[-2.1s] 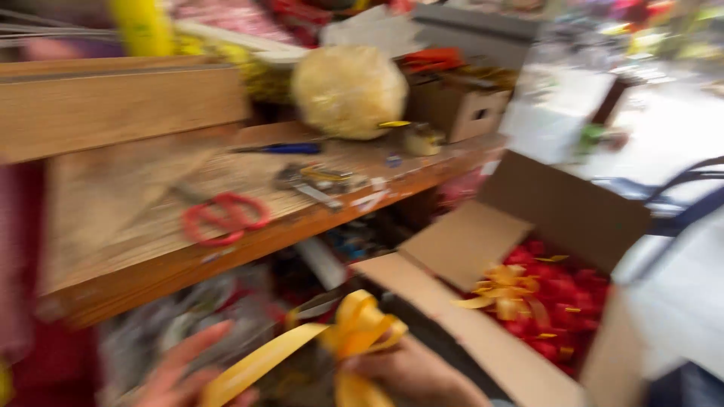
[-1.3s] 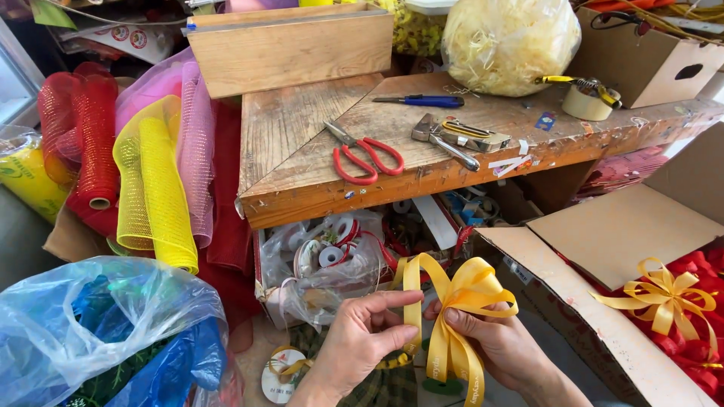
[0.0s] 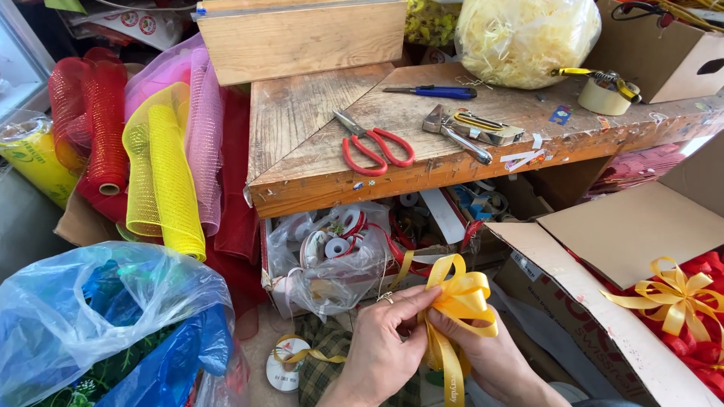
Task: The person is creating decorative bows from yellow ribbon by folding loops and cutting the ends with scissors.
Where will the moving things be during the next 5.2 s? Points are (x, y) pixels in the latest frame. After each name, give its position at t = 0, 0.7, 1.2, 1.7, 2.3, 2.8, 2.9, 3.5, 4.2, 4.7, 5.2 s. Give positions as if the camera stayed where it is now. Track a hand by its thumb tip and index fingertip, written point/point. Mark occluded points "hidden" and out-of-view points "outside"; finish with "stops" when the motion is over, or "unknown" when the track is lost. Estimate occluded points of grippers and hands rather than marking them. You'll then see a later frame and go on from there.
yellow ribbon bow: (452, 308) (530, 284) (464, 309) (456, 313) (460, 311) (452, 315) (449, 317) (441, 312) (394, 294) (331, 283) (377, 305)
left hand: (425, 324)/(442, 290) (405, 311)/(410, 309) (417, 319)/(420, 301) (416, 326)/(429, 301) (423, 325)/(429, 288) (422, 332)/(437, 296) (422, 333)/(435, 299) (434, 310)/(420, 309) (387, 300)/(381, 290) (329, 284)/(320, 280) (373, 304)/(367, 297)
right hand: (435, 309)/(426, 303) (514, 283)/(504, 278) (457, 308)/(446, 297) (445, 310)/(436, 299) (447, 307)/(438, 297) (433, 314)/(428, 306) (431, 316)/(424, 309) (425, 308)/(423, 303) (454, 292)/(445, 290) (445, 365)/(446, 355) (445, 260)/(436, 253)

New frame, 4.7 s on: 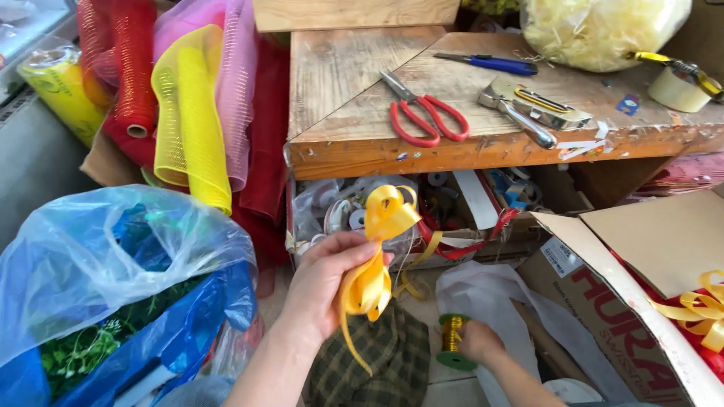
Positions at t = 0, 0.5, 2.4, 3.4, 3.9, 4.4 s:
yellow ribbon bow: (378, 246) (428, 275) hidden hidden hidden (406, 295)
red-handled scissors: (421, 111) (421, 111) (503, 211) hidden hidden (476, 128)
green spool of gold wire: (456, 340) (492, 368) stops
left hand: (376, 248)/(367, 242) (424, 274)/(418, 265) unknown
right hand: (461, 343)/(461, 334) (490, 239)/(480, 232) (504, 193)/(477, 223) unknown

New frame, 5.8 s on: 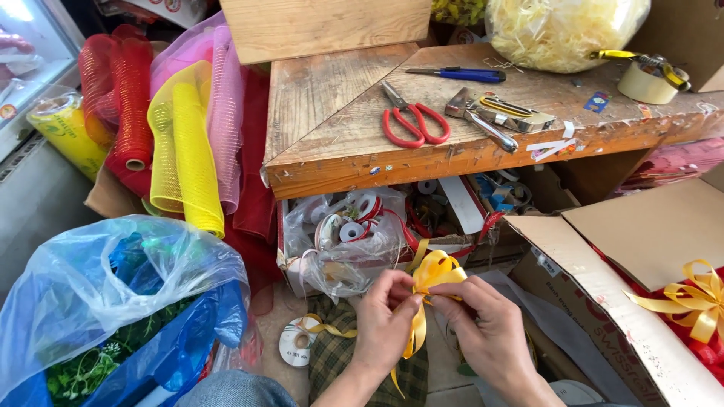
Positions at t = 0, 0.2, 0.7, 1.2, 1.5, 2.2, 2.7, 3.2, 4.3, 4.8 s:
yellow ribbon bow: (428, 289) (432, 290) (422, 282) (422, 286) (431, 305) (447, 293) (446, 287) (437, 289) (432, 291) (448, 296)
gold twist tie: (436, 295) (444, 297) (459, 293) (434, 294) (462, 285) (471, 270) (455, 282) (440, 295) (437, 296) (453, 305)
left hand: (421, 297)/(419, 288) (424, 298)/(428, 290) (415, 282)/(414, 271) (422, 284)/(419, 278) (431, 295)/(434, 283) (443, 303)/(445, 292) (434, 300)/(437, 295) (434, 295)/(431, 288) (433, 298)/(434, 296) (440, 305)/(442, 302)
right hand: (433, 302)/(430, 294) (440, 301)/(436, 294) (441, 312)/(441, 280) (432, 305)/(427, 301) (445, 299)/(438, 296) (461, 279)/(456, 287) (464, 286)/(458, 289) (440, 303)/(447, 289) (451, 307)/(440, 291) (466, 307)/(456, 302)

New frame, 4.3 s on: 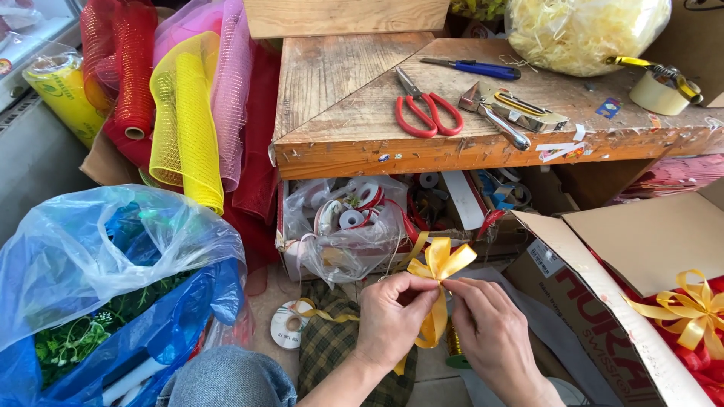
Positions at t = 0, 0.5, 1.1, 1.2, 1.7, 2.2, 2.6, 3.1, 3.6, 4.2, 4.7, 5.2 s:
yellow ribbon bow: (438, 283) (453, 289) (443, 310) (446, 304) (439, 296) (435, 290) (432, 278) (472, 300) (463, 313) (457, 315) (452, 309) (453, 311)
gold twist tie: (443, 288) (457, 298) (460, 324) (462, 316) (476, 300) (469, 286) hidden hidden hidden hidden hidden hidden
open cardboard box of red bows: (643, 288) (643, 288) (643, 288) (643, 288) (721, 301) (686, 290) (683, 297) stops
left hand: (440, 290)/(440, 287) (446, 296)/(449, 294) (447, 306)/(436, 290) (439, 308)/(435, 296) (426, 280)/(430, 282) (426, 288)/(426, 273) (428, 287)/(429, 274) (464, 309)/(442, 276) (461, 309)/(451, 289) (438, 279)/(425, 272) (452, 317)/(448, 296) (450, 318)/(444, 289)
right hand: (456, 300)/(446, 283) (469, 301)/(458, 296) (458, 294)/(456, 294) (500, 280)/(496, 278) (669, 318)/(664, 324) (640, 319)/(646, 313) (473, 289)/(466, 280) (479, 288)/(472, 274) (473, 300)/(472, 284) (485, 279)/(484, 287) (466, 319)/(466, 278) (475, 317)/(468, 285)

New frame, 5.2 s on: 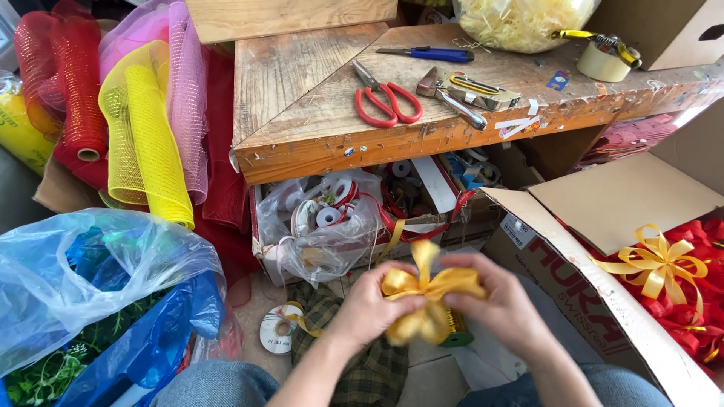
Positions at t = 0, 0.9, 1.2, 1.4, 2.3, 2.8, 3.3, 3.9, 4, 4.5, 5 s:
yellow ribbon bow: (428, 296) (484, 272) (510, 254) (485, 257) (263, 225) (286, 262) (333, 246) (341, 240) (341, 240) (330, 257) (325, 241)
red-handled scissors: (381, 97) (381, 97) (381, 97) (381, 97) (374, 97) (427, 192) (397, 297) (399, 295) (400, 295) (402, 301) (417, 302)
left hand: (425, 304)/(418, 276) (400, 316)/(385, 312) (400, 323)/(389, 319) (447, 360)/(436, 344) (285, 242)/(286, 202) (300, 242)/(293, 199) (354, 269)/(339, 203) (361, 270)/(342, 204) (362, 270)/(341, 204) (345, 268)/(347, 213) (341, 258)/(328, 195)
right hand: (449, 299)/(440, 269) (510, 264)/(513, 225) (536, 253)/(543, 225) (511, 256)/(512, 228) (380, 112)/(394, 99) (416, 237)/(406, 176) (396, 298)/(377, 291) (390, 297)/(392, 316) (390, 296)/(395, 323) (395, 309)/(381, 319) (423, 301)/(391, 304)

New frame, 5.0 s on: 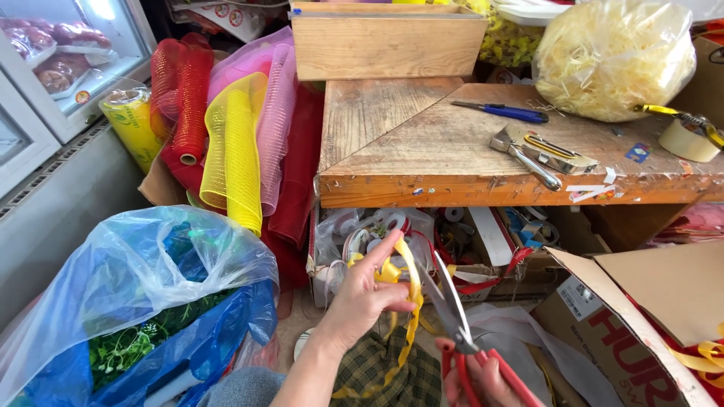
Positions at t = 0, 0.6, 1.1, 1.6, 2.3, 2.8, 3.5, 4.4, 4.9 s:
yellow ribbon bow: (394, 271) (427, 272) (413, 272) (383, 284) (328, 241) (326, 235) (371, 254) (378, 261) (381, 262)
red-handled scissors: (469, 350) (465, 336) (462, 334) (479, 324) (415, 150) (436, 277) (433, 316) stops
left hand: (409, 291)/(401, 229) (440, 303)/(424, 243) (436, 303)/(422, 243) (379, 252)/(373, 227) (350, 256)/(331, 203) (358, 260)/(343, 205) (392, 283)/(381, 229) (394, 289)/(386, 238) (393, 292)/(387, 239)
right hand: (477, 352)/(441, 348) (463, 324)/(433, 348) (464, 325)/(421, 337) (482, 325)/(448, 331) (422, 157)/(448, 140) (481, 297)/(453, 286) (464, 332)/(437, 319) (457, 333)/(430, 321) (456, 332)/(429, 321)

